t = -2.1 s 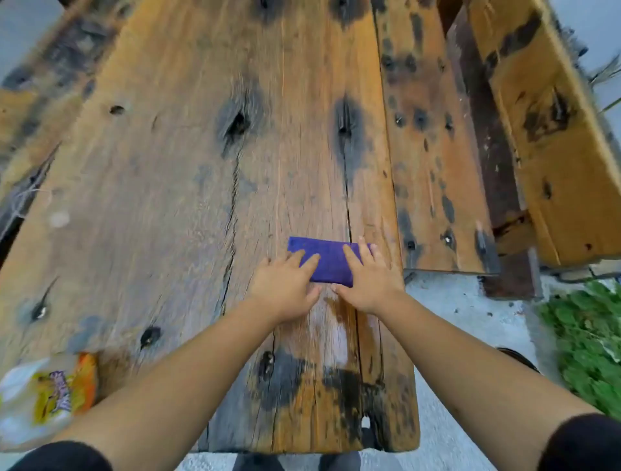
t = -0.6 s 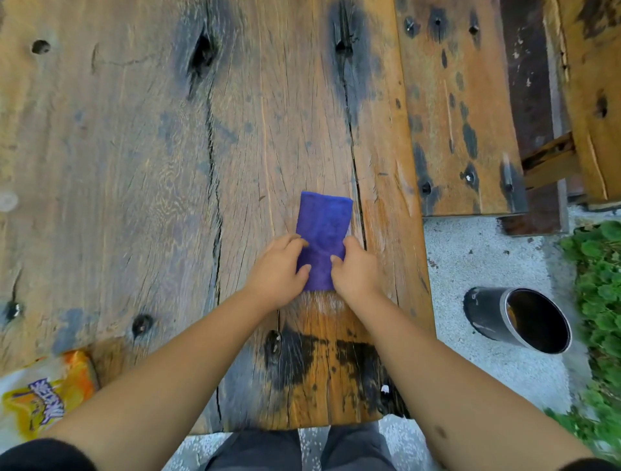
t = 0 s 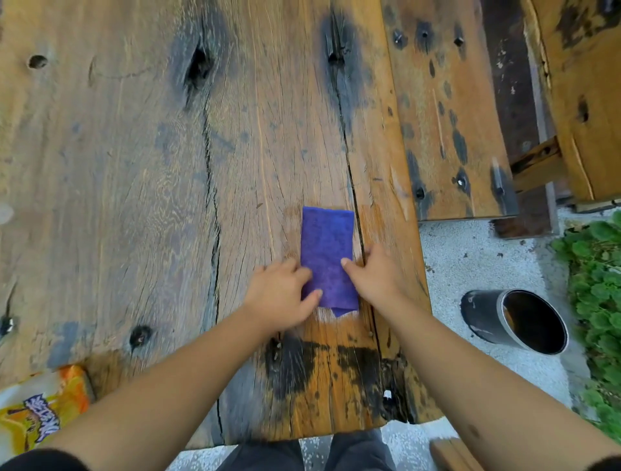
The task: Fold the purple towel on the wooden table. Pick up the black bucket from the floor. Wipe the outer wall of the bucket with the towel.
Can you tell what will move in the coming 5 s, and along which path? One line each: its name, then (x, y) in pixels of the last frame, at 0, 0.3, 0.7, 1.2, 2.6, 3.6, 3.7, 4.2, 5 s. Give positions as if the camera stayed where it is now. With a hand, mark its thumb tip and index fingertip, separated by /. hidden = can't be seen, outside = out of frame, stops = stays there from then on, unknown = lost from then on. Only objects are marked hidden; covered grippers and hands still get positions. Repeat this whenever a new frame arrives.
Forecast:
purple towel: (328, 259) (329, 260) (330, 267) (327, 289) outside (566, 389) (565, 385) (595, 356) (529, 308)
black bucket with silver rim: (515, 320) (515, 320) (515, 320) (515, 320) (515, 320) (515, 320) (525, 319) (530, 310) (513, 328)
left hand: (318, 292)/(306, 281) (316, 224)/(311, 201) (309, 239)/(310, 236) (319, 310)/(317, 280) outside (541, 356)/(544, 348) (528, 354)/(528, 347) (544, 318)/(542, 315) (522, 315)/(532, 306)
right hand: (343, 258)/(362, 252) (336, 227)/(345, 209) (341, 242)/(346, 235) (337, 313)/(332, 288) outside (561, 389)/(576, 391) (561, 385)/(575, 387) (589, 359)/(611, 360) (514, 309)/(521, 300)

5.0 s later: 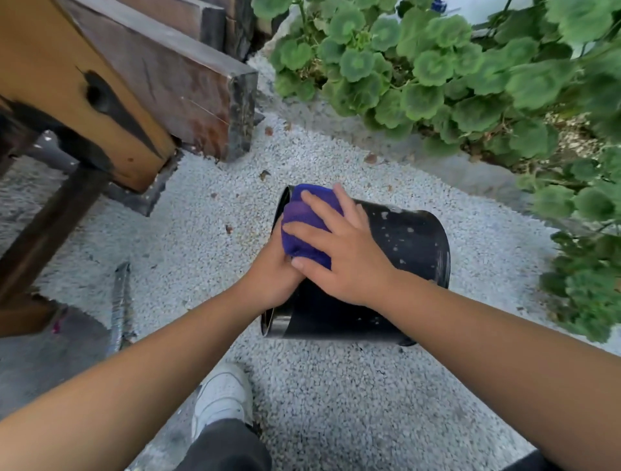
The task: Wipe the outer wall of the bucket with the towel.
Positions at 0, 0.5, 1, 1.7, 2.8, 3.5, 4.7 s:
purple towel: (310, 224) (367, 226) (343, 219) (366, 231) (402, 226) (302, 200) (319, 209)
black bucket with silver rim: (355, 267) (345, 264) (348, 264) (342, 271) (360, 254) (343, 246) (340, 246)
left hand: (320, 250)/(317, 210) (307, 245)/(298, 201) (314, 243)/(300, 202) (287, 270)/(280, 232) (324, 256)/(322, 214) (314, 261)/(323, 213) (306, 267)/(286, 202)
right hand: (294, 261)/(286, 228) (360, 248)/(356, 232) (336, 249)/(331, 200) (357, 249)/(359, 228) (393, 232)/(397, 211) (292, 207)/(297, 179) (308, 215)/(310, 195)

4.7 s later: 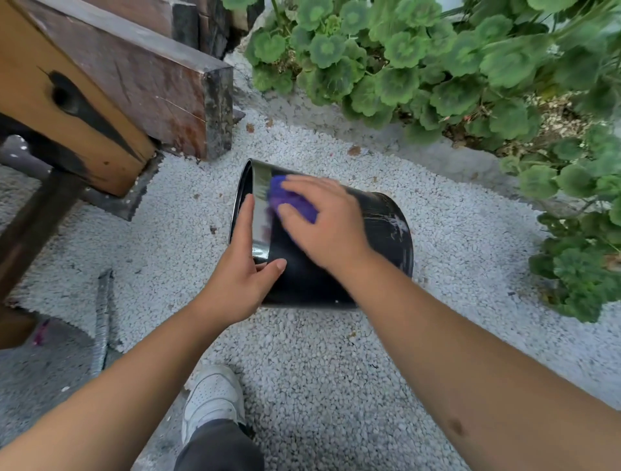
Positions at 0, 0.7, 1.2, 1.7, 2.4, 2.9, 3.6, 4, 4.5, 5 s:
purple towel: (293, 199) (351, 210) (375, 198) (313, 213) (364, 193) (308, 156) (370, 185) (259, 187) (370, 182) (263, 188)
black bucket with silver rim: (322, 238) (310, 241) (309, 243) (315, 238) (313, 239) (315, 233) (319, 228) (323, 222) (315, 223) (323, 220)
left hand: (284, 260)/(258, 193) (271, 263)/(252, 213) (266, 278)/(259, 212) (268, 245)/(263, 211) (271, 254)/(259, 202) (276, 226)/(267, 193) (279, 243)/(237, 172) (281, 225)/(244, 176) (269, 231)/(238, 177) (270, 224)/(248, 170)
right hand: (282, 206)/(284, 185) (341, 219)/(350, 194) (367, 217)/(383, 181) (309, 203)/(315, 177) (350, 204)/(345, 196) (300, 169)/(286, 158) (366, 193)/(358, 185) (252, 215)/(239, 198) (363, 195)/(356, 181) (262, 214)/(254, 192)

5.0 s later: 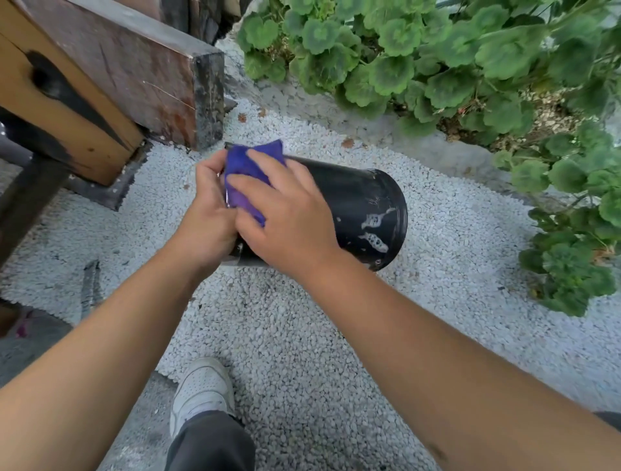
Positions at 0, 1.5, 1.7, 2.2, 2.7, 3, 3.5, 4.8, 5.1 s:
purple towel: (251, 177) (287, 154) (341, 163) (388, 170) (314, 121) (261, 158) (358, 169) (288, 156) (348, 151)
black bucket with silver rim: (313, 211) (316, 214) (312, 212) (316, 206) (308, 198) (304, 205) (299, 204) (299, 206) (294, 205)
left hand: (259, 214)/(237, 158) (275, 235)/(255, 155) (270, 228)/(245, 147) (276, 210)/(265, 164) (244, 200)/(233, 138) (246, 204)/(221, 144) (242, 203)/(214, 144) (241, 205)/(219, 147) (241, 204)/(215, 152)
right hand: (250, 203)/(242, 180) (271, 166)/(270, 144) (334, 170)/(327, 156) (385, 177)/(381, 163) (305, 135)/(292, 118) (250, 184)/(250, 147) (353, 186)/(355, 156) (281, 172)/(294, 182) (340, 163)/(338, 146)

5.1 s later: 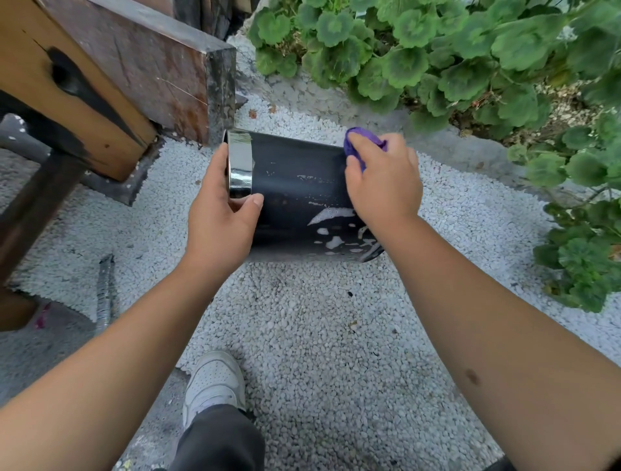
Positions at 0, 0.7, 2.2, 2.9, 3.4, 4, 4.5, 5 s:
purple towel: (362, 144) (258, 151) (288, 145) (377, 165) (284, 154) (374, 182) (287, 174) (364, 180)
left hand: (256, 196)/(231, 144) (273, 206)/(237, 147) (277, 196)/(285, 152) (279, 214)/(273, 156) (276, 190)/(270, 161) (269, 194)/(262, 162) (268, 183)/(266, 157) (254, 185)/(244, 154)
right hand: (354, 156)/(351, 139) (257, 168)/(252, 130) (290, 166)/(279, 143) (372, 174)/(365, 160) (268, 160)/(272, 138) (364, 189)/(365, 177) (288, 166)/(283, 147) (355, 188)/(352, 176)

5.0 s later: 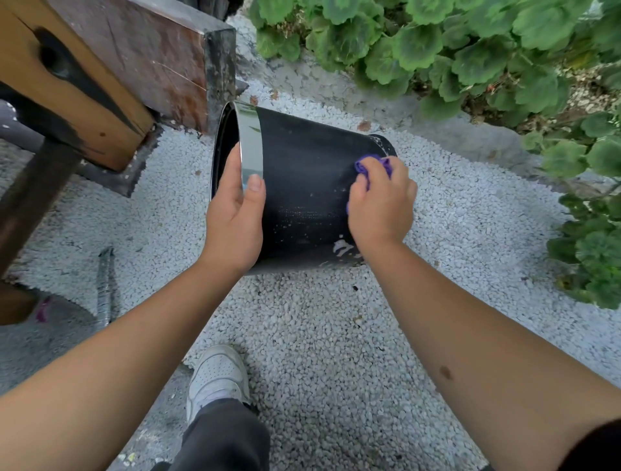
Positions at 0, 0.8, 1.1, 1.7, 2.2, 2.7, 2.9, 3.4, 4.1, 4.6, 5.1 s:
purple towel: (372, 170) (333, 161) (293, 161) (375, 195) (293, 152) (373, 204) (361, 174) (321, 185) (322, 200) (299, 192) (334, 166)
black bucket with silver rim: (303, 190) (289, 190) (300, 200) (302, 197) (297, 200) (292, 202) (289, 202) (284, 204) stops
left hand: (256, 175)/(245, 142) (265, 183)/(276, 153) (264, 172)/(276, 157) (280, 171)/(280, 150) (262, 176)/(265, 158) (263, 184)/(258, 160) (266, 186)/(232, 143) (308, 178)/(303, 162) (266, 150)/(279, 164) (261, 155)/(274, 169) (276, 168)/(281, 135)
right hand: (362, 178)/(360, 166) (330, 130)/(324, 111) (288, 178)/(285, 162) (379, 179)/(373, 173) (288, 164)/(282, 149) (378, 183)/(366, 177) (366, 144)/(358, 132) (315, 180)/(303, 136) (336, 190)/(331, 188) (292, 215)/(308, 187) (354, 164)/(330, 145)

